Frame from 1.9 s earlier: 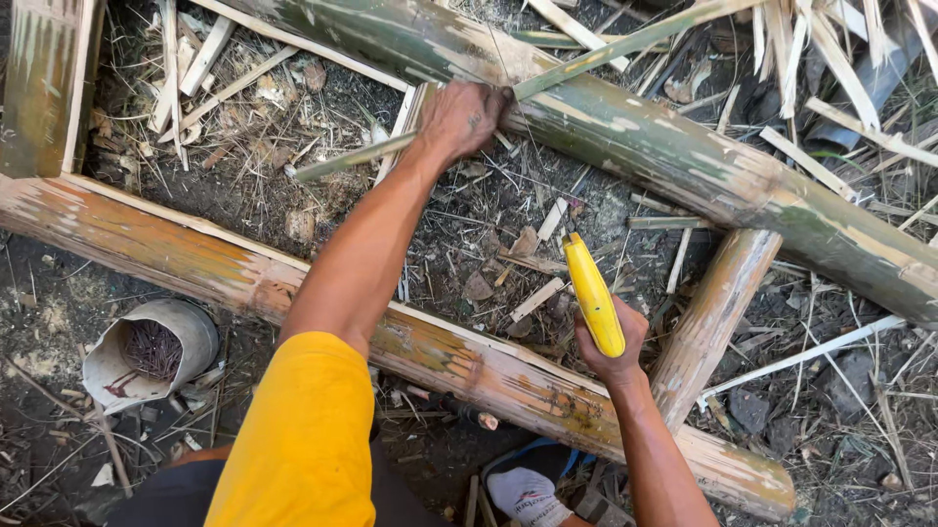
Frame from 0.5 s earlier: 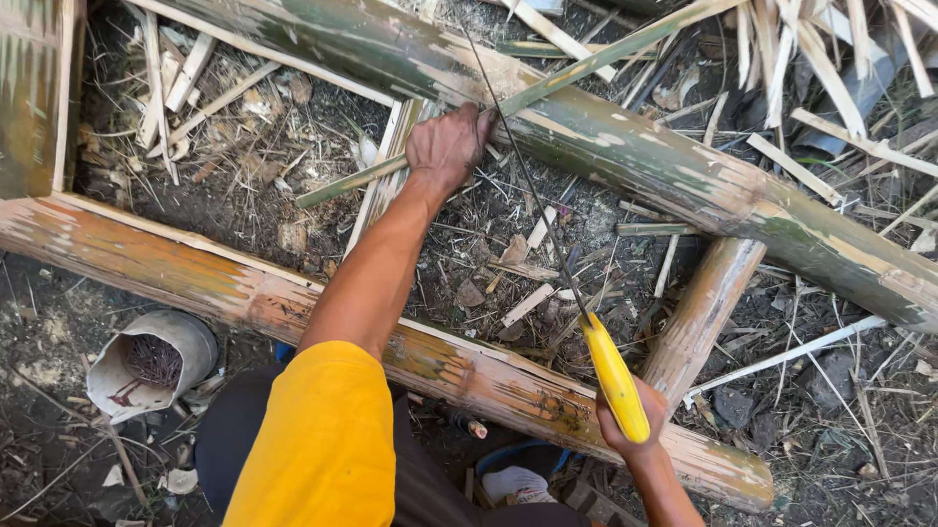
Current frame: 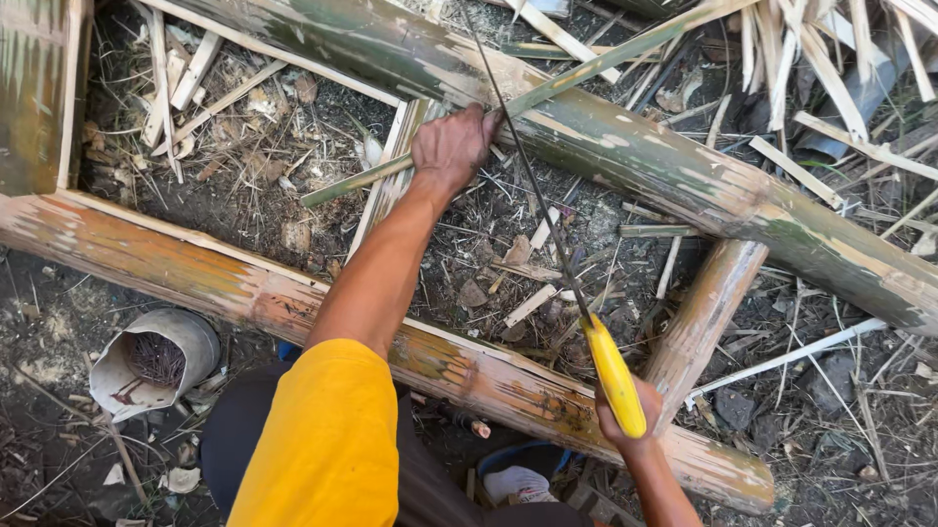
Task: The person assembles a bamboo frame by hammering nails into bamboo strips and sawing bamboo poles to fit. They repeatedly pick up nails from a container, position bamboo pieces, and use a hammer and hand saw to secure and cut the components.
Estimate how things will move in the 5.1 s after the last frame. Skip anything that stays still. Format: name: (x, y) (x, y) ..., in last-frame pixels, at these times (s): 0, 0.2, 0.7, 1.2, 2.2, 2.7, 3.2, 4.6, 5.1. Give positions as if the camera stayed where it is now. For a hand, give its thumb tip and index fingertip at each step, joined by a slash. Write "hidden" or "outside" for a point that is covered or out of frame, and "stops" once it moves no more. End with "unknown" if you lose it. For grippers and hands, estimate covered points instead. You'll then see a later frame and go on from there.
yellow-handled hand saw: (577, 297) (540, 190) (546, 196) (561, 176) (555, 186) (554, 199) (548, 217) (588, 300) (572, 265)
short green bamboo strip: (396, 165) (401, 173) (404, 163) (411, 138) (406, 189) (410, 160) (406, 154) stops
long green bamboo strip: (638, 45) (626, 47) (614, 65) (588, 56) (711, 121) stops
left hand: (498, 112)/(473, 130) (501, 112)/(478, 127) (501, 113)/(478, 125) (504, 101)/(496, 86) (498, 116)/(492, 89) (493, 118)/(486, 100) (495, 113)/(483, 105) (478, 100)/(473, 98) (479, 93)/(471, 95)
right hand: (592, 359)/(592, 350) (552, 264)/(555, 261) (558, 271)/(558, 263) (571, 262)/(573, 256) (565, 261)/(566, 255) (560, 277)/(565, 263) (559, 290)/(562, 278) (598, 356)/(597, 339) (592, 340)/(591, 323)

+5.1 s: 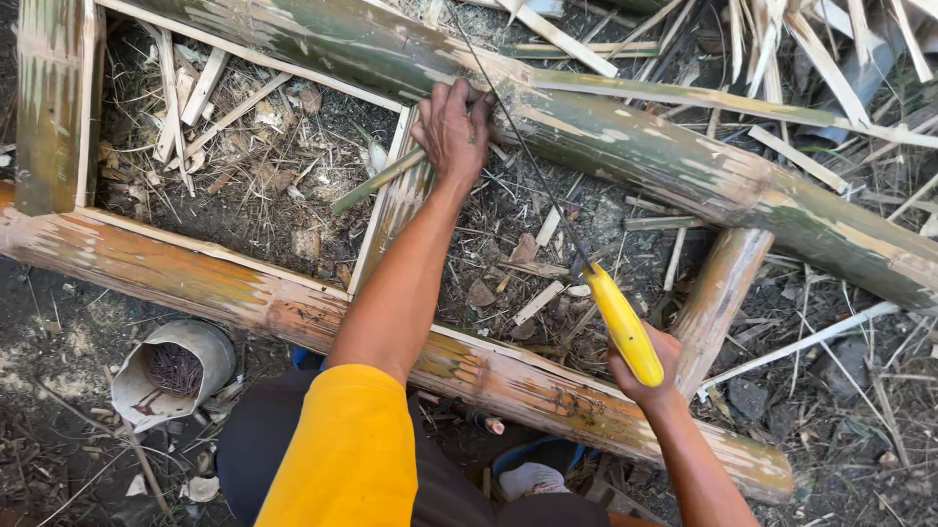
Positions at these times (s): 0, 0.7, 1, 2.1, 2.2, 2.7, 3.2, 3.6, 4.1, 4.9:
yellow-handled hand saw: (586, 263) (604, 222) (566, 236) (580, 263) (556, 207) (545, 179) (553, 177) (600, 224) (566, 241) (568, 261)
short green bamboo strip: (413, 158) (427, 163) (421, 144) (428, 158) (429, 159) (432, 160) (431, 164) (447, 145) (501, 111) (504, 106)
left hand: (488, 97)/(479, 99) (405, 98)/(384, 90) (368, 153)/(373, 152) (498, 107)/(487, 107) (497, 107)/(487, 107) (499, 109)/(491, 110) (501, 109)/(492, 111) (442, 159)/(430, 144) (501, 113)/(489, 110) (498, 109)/(492, 112)
right hand: (610, 337)/(608, 321) (612, 308)/(617, 298) (578, 318)/(582, 303) (601, 338)/(598, 320) (568, 279)/(569, 270) (561, 261)/(562, 255) (564, 252)/(571, 251) (614, 313)/(617, 303) (581, 317)/(580, 313) (587, 338)/(586, 317)

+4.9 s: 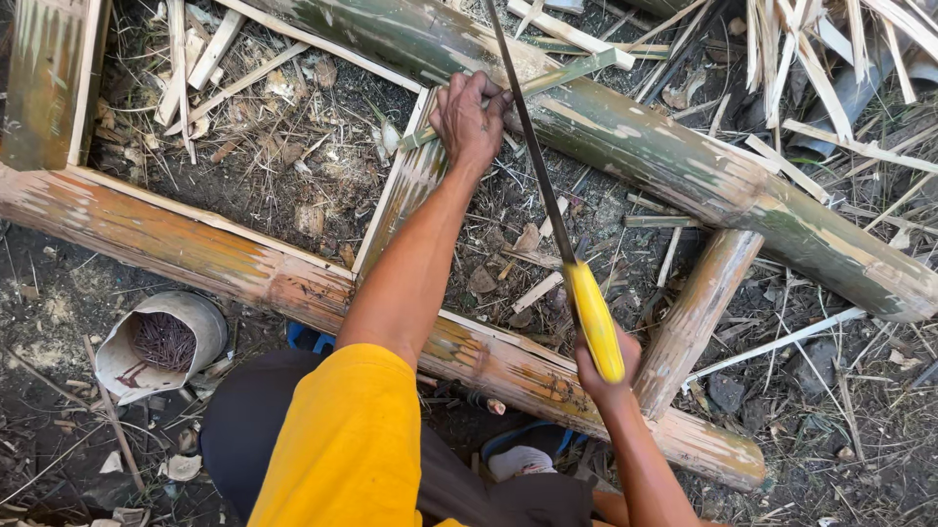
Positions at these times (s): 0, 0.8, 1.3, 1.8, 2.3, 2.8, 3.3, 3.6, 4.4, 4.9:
yellow-handled hand saw: (567, 255) (554, 151) (690, 170) (677, 184) stops
claw hammer: (485, 403) (485, 403) (485, 403) (485, 403) (480, 400) (405, 328) (426, 320) (431, 317) (392, 319) (325, 342)
short green bamboo strip: (516, 94) (516, 93) (463, 186) (349, 328) (362, 347) (329, 358) (329, 358) (329, 358) (355, 328) (361, 322)
left hand: (507, 96)/(501, 99) (503, 103)/(498, 95) (438, 196)/(449, 181) (338, 316)/(351, 308) (341, 325)/(358, 322) (204, 349)/(199, 347) (249, 349)/(248, 343) (232, 342)/(231, 332) (305, 308)/(302, 304) (308, 311)/(303, 308)
right hand: (583, 332)/(584, 310) (573, 235)/(578, 222) (662, 220)/(671, 199) (467, 458)/(473, 415) (491, 439)/(498, 419) (403, 362)/(409, 343) (423, 353)/(429, 340) (425, 352)/(432, 337) (378, 374)/(391, 335) (339, 382)/(328, 355)

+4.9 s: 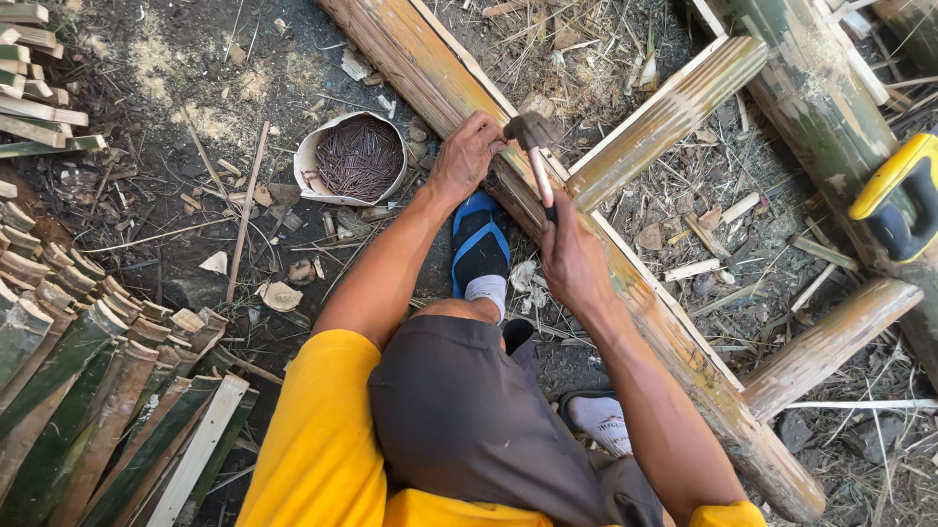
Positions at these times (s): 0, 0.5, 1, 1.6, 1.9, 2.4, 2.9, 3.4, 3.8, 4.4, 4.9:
claw hammer: (542, 179) (564, 174) (534, 179) (625, 261) (617, 263) (591, 255) (625, 296) (661, 356) (639, 366) (669, 378) (632, 363)
short green bamboo strip: (535, 186) (535, 180) (525, 180) (537, 218) (537, 218) (537, 218) (542, 238) (542, 235) (545, 233) stops
left hand: (503, 146)/(503, 140) (500, 145)/(502, 137) (495, 146)/(497, 138) (357, 163)/(356, 156) (381, 131)/(375, 126) (571, 201)/(582, 194) (596, 274)/(600, 268) (605, 307)/(606, 304) (605, 307)/(608, 304) (600, 301)/(606, 297) (601, 298)/(605, 294)
right hand: (547, 222)/(551, 191) (560, 230)/(577, 193) (538, 219)/(544, 193) (590, 291)/(618, 286) (592, 293)/(608, 294) (571, 285)/(581, 291) (597, 322)/(607, 317) (645, 391)/(653, 377) (623, 401)/(641, 387) (642, 415)/(661, 402) (615, 397)/(636, 384)

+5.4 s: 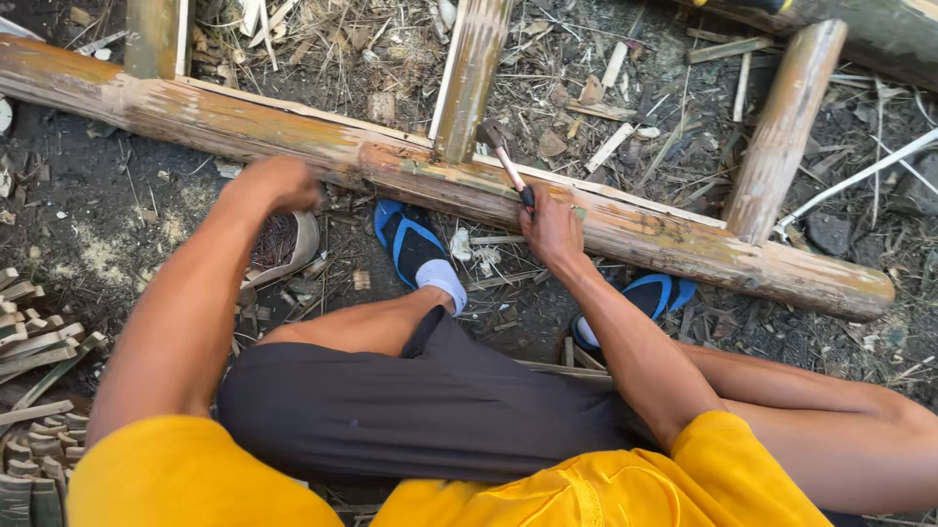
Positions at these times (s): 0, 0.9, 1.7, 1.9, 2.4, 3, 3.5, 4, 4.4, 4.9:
claw hammer: (510, 168) (583, 186) (617, 229) (619, 241) (606, 245) (598, 265) (589, 245) (609, 207) (602, 171) (591, 123)
short green bamboo strip: (491, 187) (491, 187) (491, 187) (491, 187) (525, 208) (522, 207) (522, 204) (515, 144) (475, 63) (481, 48)
left hand: (312, 202)/(303, 200) (274, 246)/(253, 240) (475, 149)/(487, 141) (549, 194)/(548, 193) (548, 209)/(550, 204) (545, 212)/(550, 203) (540, 211)/(546, 203) (516, 132)/(535, 134) (483, 67)/(482, 68) (486, 74)/(481, 68)
right hand: (522, 207)/(531, 189) (588, 224)/(597, 203) (610, 271)/(622, 258) (610, 278)/(622, 262) (614, 277)/(610, 266) (601, 286)/(603, 279) (593, 280)/(599, 279) (609, 239)/(603, 250) (602, 198)/(591, 211) (592, 151)/(580, 166)

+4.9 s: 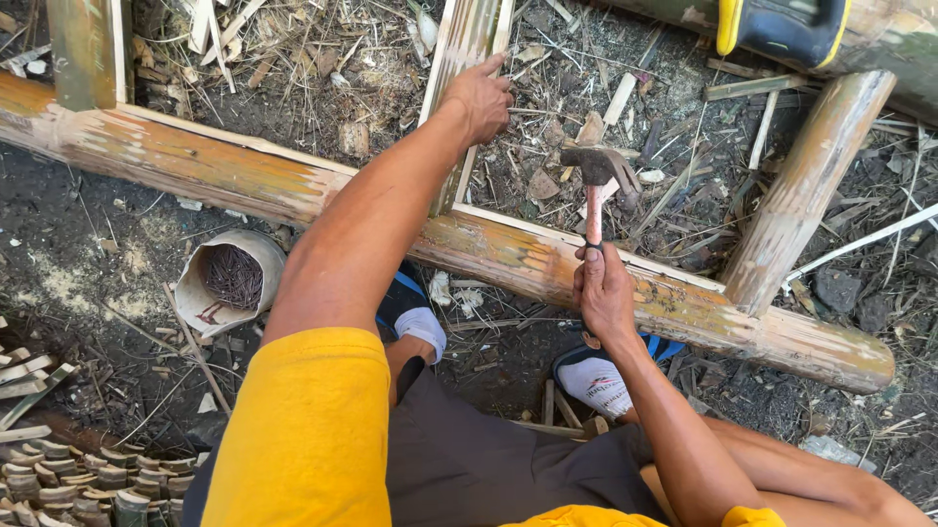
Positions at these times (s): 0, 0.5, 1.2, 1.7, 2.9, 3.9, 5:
claw hammer: (594, 214) (573, 64) (542, 30) (557, 187) (583, 265) (522, 249) (545, 244)
short green bamboo strip: (488, 88) (498, 91) (493, 96) (498, 104) (495, 109) (492, 97) (493, 95)
left hand: (486, 131)/(483, 119) (489, 148)/(490, 145) (476, 159)/(483, 155) (511, 134)/(489, 40) (496, 133)/(480, 49) (491, 138)/(475, 54) (488, 133)/(473, 48)
right hand: (590, 249)/(579, 257) (572, 109)/(578, 117) (548, 69)/(557, 84) (560, 223)/(559, 232) (579, 288)/(566, 288) (521, 265)/(510, 267) (519, 265)/(511, 264)

